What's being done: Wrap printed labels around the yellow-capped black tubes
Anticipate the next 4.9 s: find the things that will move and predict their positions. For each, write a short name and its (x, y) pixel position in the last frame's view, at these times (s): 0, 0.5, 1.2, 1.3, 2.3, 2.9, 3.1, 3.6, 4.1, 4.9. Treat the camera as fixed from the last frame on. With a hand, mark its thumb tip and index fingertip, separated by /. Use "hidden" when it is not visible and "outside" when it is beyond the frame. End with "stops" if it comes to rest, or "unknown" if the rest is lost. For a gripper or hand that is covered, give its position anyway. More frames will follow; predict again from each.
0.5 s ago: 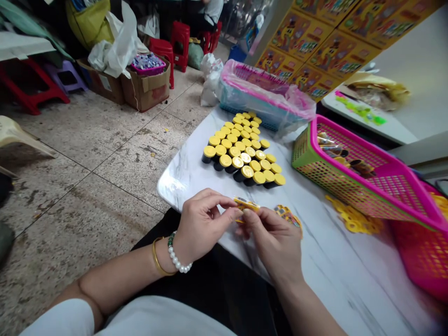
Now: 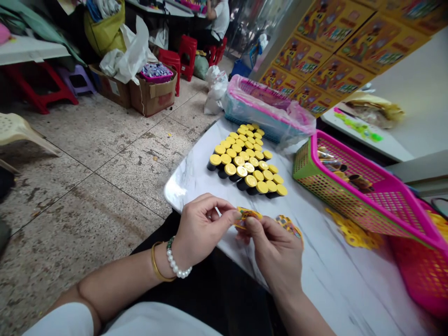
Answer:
printed sleeve label: (248, 217) (235, 214) (221, 201) (220, 207) (243, 192) (247, 193) (249, 193) (247, 195) (250, 201) (259, 205)
yellow-capped black tube: (229, 171) (229, 171) (229, 171) (229, 171) (267, 195) (268, 197) (267, 198) (250, 198) (251, 204) (252, 206)
left hand: (239, 212)/(234, 214) (232, 216)/(226, 213) (218, 204)/(215, 206) (216, 201)/(212, 205) (237, 189)/(235, 191) (240, 190)/(239, 192) (242, 190)/(240, 191) (256, 197)/(247, 188) (255, 203)/(252, 199) (261, 214)/(262, 203)
right hand: (245, 216)/(241, 232) (235, 215)/(232, 229) (227, 200)/(226, 215) (238, 180)/(237, 180) (268, 197)/(269, 186) (272, 195)/(269, 187) (266, 199)/(271, 192) (251, 208)/(258, 190) unknown

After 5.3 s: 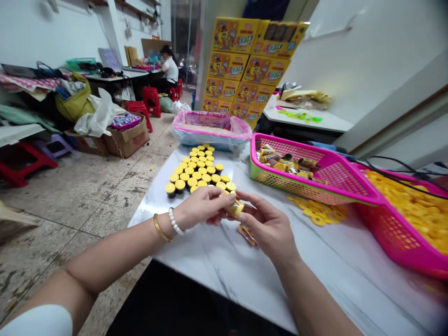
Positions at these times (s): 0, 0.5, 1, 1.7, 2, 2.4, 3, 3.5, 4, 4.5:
printed sleeve label: (233, 207) (223, 214) hidden hidden hidden hidden hidden hidden hidden hidden
yellow-capped black tube: (234, 208) (223, 214) hidden hidden hidden hidden hidden hidden hidden hidden
printed sleeve label: hidden hidden hidden (247, 230) (223, 251) (213, 260) (202, 263) (202, 260) (194, 254) (190, 259)
left hand: (242, 195)/(231, 208) (231, 192)/(223, 219) (240, 222)/(230, 230) (237, 234)/(227, 241) (223, 252)/(219, 255) (189, 251)/(192, 262) (192, 259)/(197, 265) (196, 263)/(195, 258) (185, 249)/(182, 251) (179, 249)/(183, 255)
right hand: (235, 213)/(234, 195) (225, 221)/(225, 215) unknown

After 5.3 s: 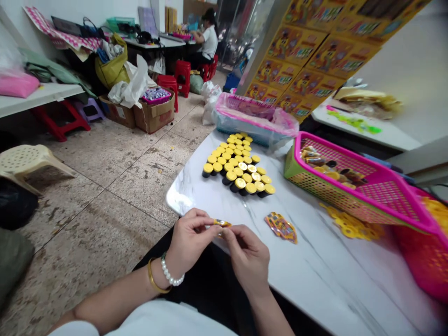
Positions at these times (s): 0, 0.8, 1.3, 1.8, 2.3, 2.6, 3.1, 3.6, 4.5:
printed sleeve label: (222, 225) (230, 195) (240, 190) (244, 192) (235, 201) (234, 200) (236, 197) (235, 194) (273, 190)
yellow-capped black tube: (250, 189) (262, 189) (258, 191) (259, 195) (241, 204) (238, 202) (240, 198) (237, 194) (275, 191)
left hand: (222, 225)/(221, 225) (230, 189)/(229, 192) (238, 185)/(234, 188) (242, 184)/(236, 187) (250, 207)/(244, 204) (246, 201)/(248, 197) (246, 199)/(243, 197) (243, 200)/(245, 191) (284, 174)/(267, 192)
right hand: (225, 228)/(222, 234) (256, 192)/(261, 185) (262, 194)/(261, 186) (261, 199)/(261, 191) (245, 211)/(243, 199) (242, 206)/(244, 197) (242, 206)/(248, 199) (245, 196)/(241, 201) (280, 196)/(285, 189)

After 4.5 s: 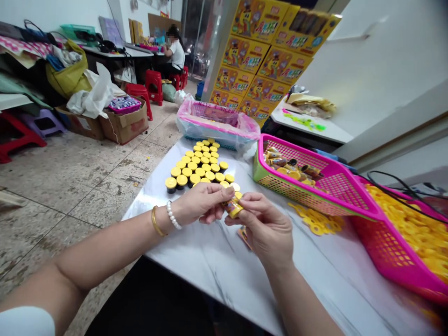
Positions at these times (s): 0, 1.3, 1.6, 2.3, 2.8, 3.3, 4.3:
printed sleeve label: (232, 206) (212, 200) (224, 204) (233, 197) hidden hidden hidden
yellow-capped black tube: (234, 208) (212, 201) (224, 207) (233, 200) hidden hidden hidden
printed sleeve label: hidden hidden hidden hidden (251, 239) (257, 244) (210, 225)
right hand: (239, 213)/(243, 206) (200, 200)/(208, 198) (220, 208)/(222, 202) (249, 200)/(243, 198) (257, 230)/(252, 228) (261, 236)/(252, 236) (213, 214)/(214, 230)

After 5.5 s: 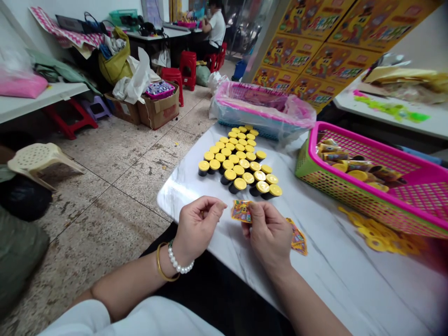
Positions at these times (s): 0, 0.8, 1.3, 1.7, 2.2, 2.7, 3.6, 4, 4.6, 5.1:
printed sleeve label: (242, 211) (232, 214) (230, 210) (239, 199) (236, 197) (239, 197) (295, 186) (284, 182) (284, 189) (288, 185)
yellow-capped black tube: (274, 191) (274, 191) (282, 197) (271, 201) (255, 202) (256, 203) (306, 190) (289, 184) (290, 191) (292, 188)
left hand: (228, 204)/(227, 211) (232, 209)/(226, 212) (234, 203)/(225, 209) (235, 193)/(232, 196) (237, 193)/(233, 195) (239, 193)/(232, 197) (336, 190)/(301, 189) (320, 191)/(293, 193) (306, 193)/(301, 192) (293, 185)/(289, 182)
right hand: (250, 200)/(245, 216) (269, 195)/(271, 199) (281, 195)/(286, 188) (285, 199)/(272, 190) (256, 204)/(261, 198) (255, 207)/(260, 201) (303, 202)/(319, 184) (288, 197)/(298, 189) (293, 199)/(297, 190) (298, 193)/(293, 191)

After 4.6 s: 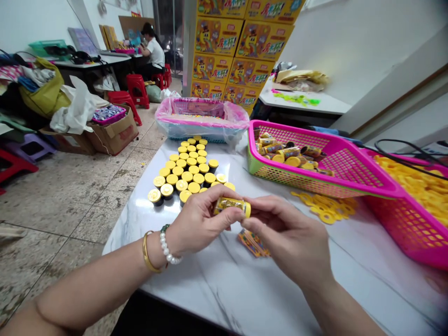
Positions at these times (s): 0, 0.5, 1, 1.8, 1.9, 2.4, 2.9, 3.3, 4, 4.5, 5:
printed sleeve label: (230, 207) (233, 200) (231, 204) (233, 212) (232, 217) (232, 213) (231, 216) hidden hidden hidden hidden
yellow-capped black tube: (234, 208) (237, 203) (234, 207) (233, 215) (233, 221) (233, 216) (233, 219) (317, 204) hidden hidden hidden
printed sleeve label: hidden hidden hidden hidden hidden hidden hidden hidden (294, 283) (283, 279) (274, 271)
left hand: (246, 209)/(245, 206) (236, 201)/(233, 196) (237, 206)/(237, 203) (240, 194)/(228, 212) (240, 194)/(229, 214) (238, 192)/(226, 222) (239, 191)/(237, 214) (262, 236)/(245, 237) (264, 240)/(241, 235) (253, 233)/(244, 238) (247, 229)/(236, 231)
right hand: (240, 215)/(241, 204) (242, 208)/(241, 203) (240, 208)/(236, 207) (241, 218)/(242, 203) (242, 221)/(245, 212) (242, 221)/(241, 207) (238, 223)/(238, 203) (282, 197)/(284, 193) (256, 240)/(260, 232) (283, 274)/(277, 266) (275, 265)/(279, 274)

